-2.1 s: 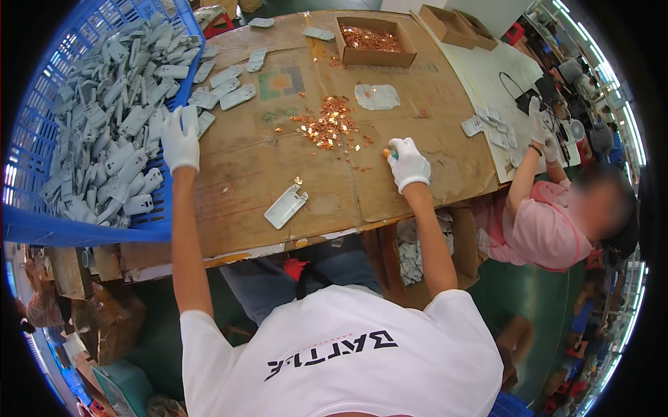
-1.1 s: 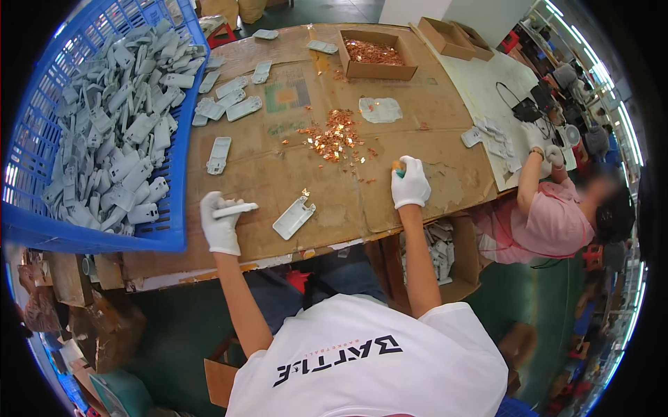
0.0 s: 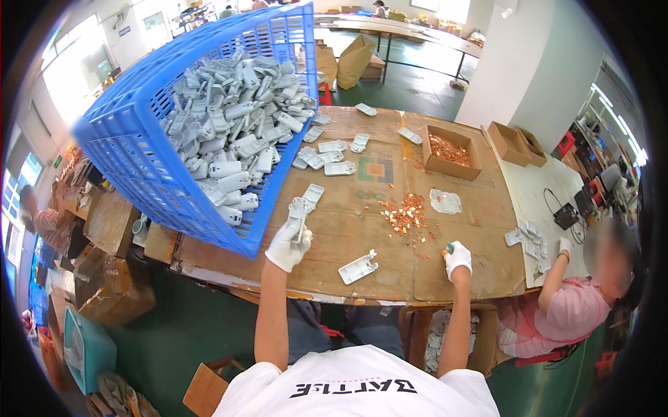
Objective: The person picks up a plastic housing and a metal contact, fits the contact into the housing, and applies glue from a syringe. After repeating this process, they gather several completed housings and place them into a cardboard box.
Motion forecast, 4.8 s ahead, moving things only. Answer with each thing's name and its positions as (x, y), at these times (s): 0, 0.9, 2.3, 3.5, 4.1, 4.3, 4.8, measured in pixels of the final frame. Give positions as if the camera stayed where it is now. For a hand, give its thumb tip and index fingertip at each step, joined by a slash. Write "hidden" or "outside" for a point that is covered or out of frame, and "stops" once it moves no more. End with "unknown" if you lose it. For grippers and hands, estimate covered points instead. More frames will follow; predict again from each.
teal glue syringe: (450, 248) (449, 243) (349, 308) (358, 314) (383, 324) (364, 343) (362, 351)
grey plastic housing: (296, 218) (310, 358) (336, 308) (343, 323) (345, 326) (351, 333) (360, 338)
small copper contact: hidden hidden hidden hidden hidden (349, 324) (357, 335)
left hand: (297, 220)/(301, 214) (307, 361)/(302, 348) (340, 314)/(334, 296) (339, 316)/(349, 310) (346, 323)/(353, 313) (347, 330)/(358, 316) (350, 342)/(367, 327)
right hand: (446, 254)/(449, 253) (453, 253)/(455, 250) (340, 309)/(339, 301) (353, 325)/(346, 302) (372, 382)/(378, 375) (391, 389)/(368, 393) (372, 406)/(360, 402)

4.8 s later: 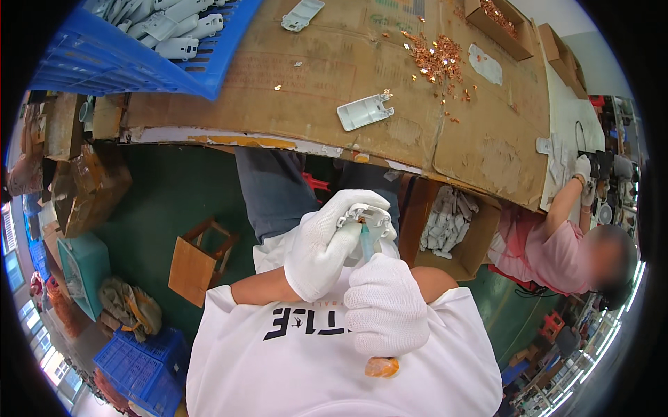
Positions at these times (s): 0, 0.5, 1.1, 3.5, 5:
teal glue syringe: (366, 244) (367, 248) (375, 252) hidden (466, 70)
grey plastic housing: (365, 224) (366, 228) (371, 231) (453, 106) (549, 133)
left hand: (350, 229)/(378, 208) (352, 233)/(378, 210) (356, 236)/(384, 207) (378, 144)/(384, 120) (311, 31)/(297, 18)
right hand: (373, 330)/(359, 329) (364, 338)/(356, 336) (381, 341)/(376, 341) (461, 142)/(469, 123) (462, 72)/(462, 66)

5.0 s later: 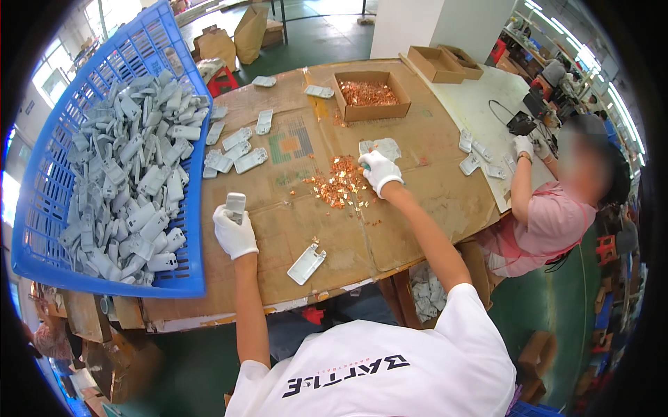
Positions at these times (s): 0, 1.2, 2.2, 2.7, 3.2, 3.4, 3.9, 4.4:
teal glue syringe: (365, 166) hidden (329, 266) (345, 273) (348, 303) (348, 308) (348, 343) (355, 344)
grey plastic housing: (235, 206) (244, 217) (303, 260) (317, 288) (324, 308) (321, 310) (338, 329) (341, 332)
left hand: (243, 215)/(228, 209) (230, 208)/(223, 200) (318, 263)/(302, 245) (325, 292)/(314, 276) (325, 308)/(326, 302) (323, 309)/(326, 303) (335, 326)/(341, 316) (341, 334)/(346, 318)
right hand: (364, 170)/(361, 165) (360, 172)/(360, 165) (321, 262)/(309, 253) (328, 283)/(323, 267) (340, 307)/(327, 289) (339, 313)/(325, 293) (370, 410)/(360, 399) (375, 408)/(362, 400)

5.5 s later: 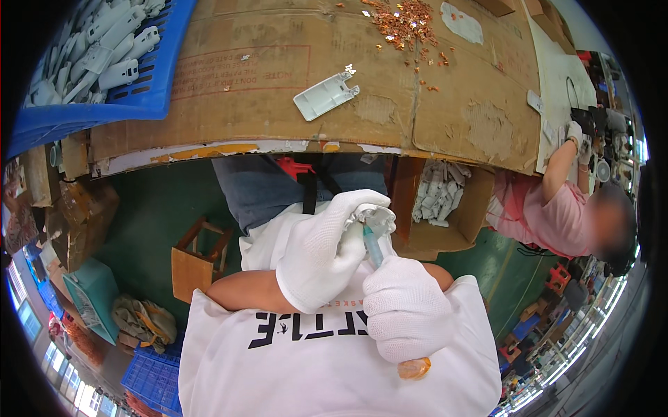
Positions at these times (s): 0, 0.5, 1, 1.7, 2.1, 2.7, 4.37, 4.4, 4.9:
teal glue syringe: (373, 246) (375, 247) (374, 246) (407, 193) (367, 146) hidden hidden hidden hidden
grey plastic housing: (374, 222) (366, 220) (375, 227) (339, 149) (387, 85) (542, 84) stops
grey plastic housing: outside outside outside outside outside outside outside (246, 7) (196, 196)
left hand: (353, 229)/(378, 200) (346, 231)/(379, 201) (359, 231)/(383, 205) (333, 147)/(342, 120) (344, 121)/(344, 90) (259, 144)/(271, 123) (277, 7)/(263, 7) (267, 15)/(256, 18) (237, 179)/(224, 143)
right hand: (380, 352)/(385, 339) (390, 346)/(393, 338) (402, 330)/(390, 337) (353, 262)/(348, 250) (377, 132)/(376, 120) (500, 56)/(503, 48) (436, 16)/(442, 12) (435, 16)/(442, 10) outside

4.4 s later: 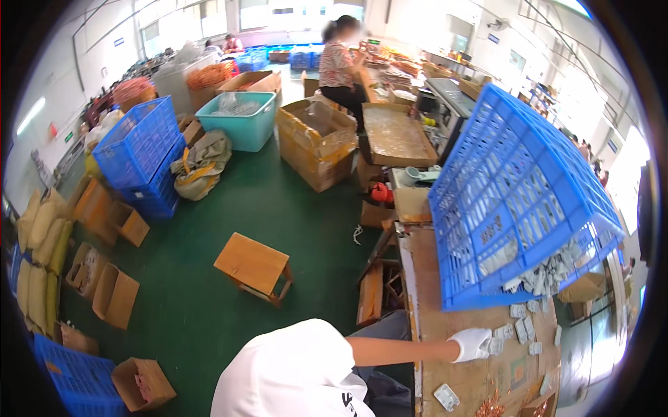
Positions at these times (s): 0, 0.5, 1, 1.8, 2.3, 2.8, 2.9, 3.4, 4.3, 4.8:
teal glue syringe: hidden hidden (414, 356) (419, 347) (431, 382) (439, 403) (442, 402) (440, 403) outside outside
grey plastic housing: (495, 345) (413, 344) (416, 339) (425, 335) (441, 380) (454, 405) (455, 408) (456, 401) (442, 406) (442, 409)
left hand: (486, 351)/(483, 345) (405, 361)/(420, 348) (402, 351)/(407, 339) (406, 342)/(405, 333) (423, 378)/(426, 367) (430, 399)/(436, 389) (430, 400)/(438, 391) (436, 393)/(443, 385) (414, 405)/(419, 401) (410, 408)/(425, 407)
right hand: outside (499, 388)/(508, 379) (413, 349)/(420, 342) (413, 340)/(427, 333) (426, 374)/(427, 369) (439, 394)/(439, 387) (439, 396)/(441, 390) (438, 395)/(441, 392) outside outside

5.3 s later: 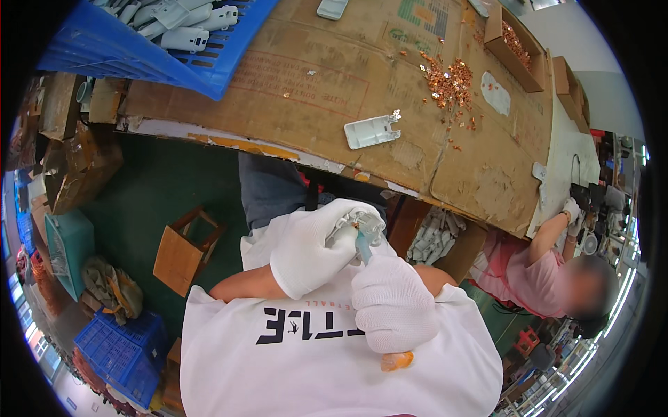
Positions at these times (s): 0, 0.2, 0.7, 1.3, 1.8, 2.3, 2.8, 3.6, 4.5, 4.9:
teal glue syringe: (363, 247) (366, 249) (368, 242) (413, 203) (466, 144) (482, 133) (494, 125) (467, 117) (417, 72) (427, 92)
grey plastic housing: (361, 227) (366, 232) (367, 224) (381, 154) (484, 123) (538, 146) (551, 149) stops
grey plastic housing: (333, 7) (333, 7) (333, 7) (333, 7) (333, 7) (333, 7) (333, 7) (322, 40) (312, 93) (343, 98)
left hand: (340, 230)/(364, 214) (344, 235)/(368, 219) (350, 231)/(374, 213) (353, 145)/(369, 134) (382, 135)/(389, 120) (318, 170)/(329, 154) (319, 140)/(331, 126) (328, 54)/(333, 40) (312, 86)/(307, 54) (336, 97)/(329, 85)
right hand: (393, 326)/(376, 328) (386, 347)/(384, 333) (379, 353)/(388, 324) (343, 239)/(346, 225) (472, 141)/(477, 132) (523, 134)/(525, 137) (492, 118)/(494, 112) (464, 119)/(465, 114) (418, 73)/(416, 68) (415, 92)/(415, 80)

